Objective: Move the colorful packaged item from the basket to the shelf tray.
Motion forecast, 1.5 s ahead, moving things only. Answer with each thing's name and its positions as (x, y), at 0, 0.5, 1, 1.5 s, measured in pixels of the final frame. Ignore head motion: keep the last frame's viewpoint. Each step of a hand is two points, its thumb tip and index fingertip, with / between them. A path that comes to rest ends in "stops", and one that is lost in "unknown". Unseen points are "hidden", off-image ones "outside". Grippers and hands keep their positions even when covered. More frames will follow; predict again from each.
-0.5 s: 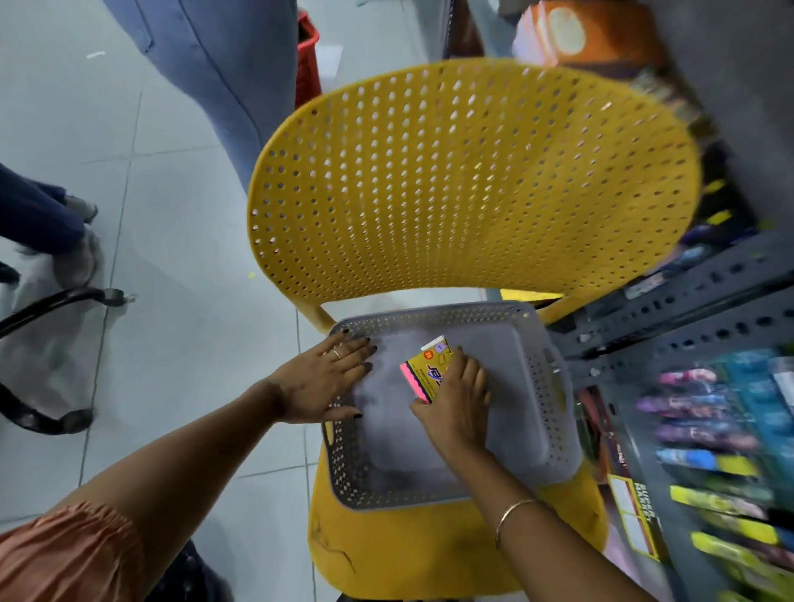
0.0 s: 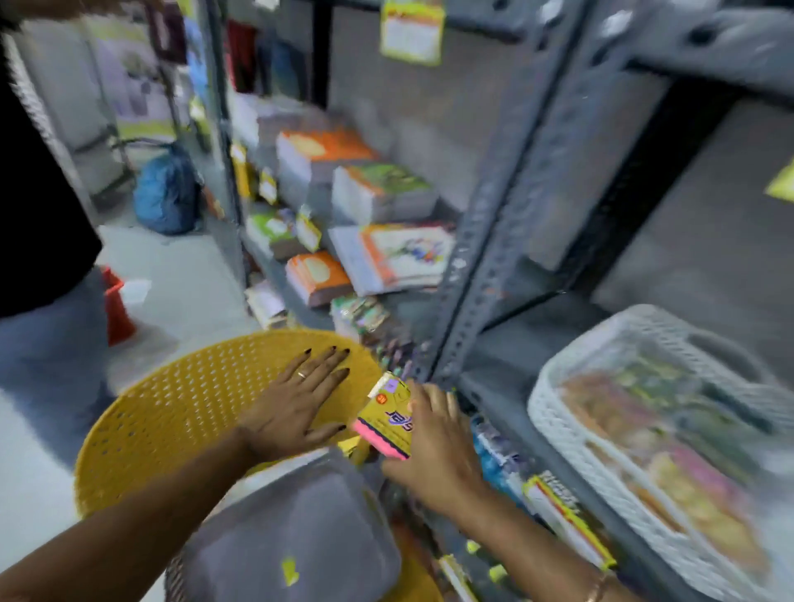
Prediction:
yellow and pink sticky note pack: (387, 416) outside outside outside
left hand: (348, 418)/(342, 371) (793, 491)/(773, 422) outside outside
right hand: (380, 454)/(402, 379) outside outside outside

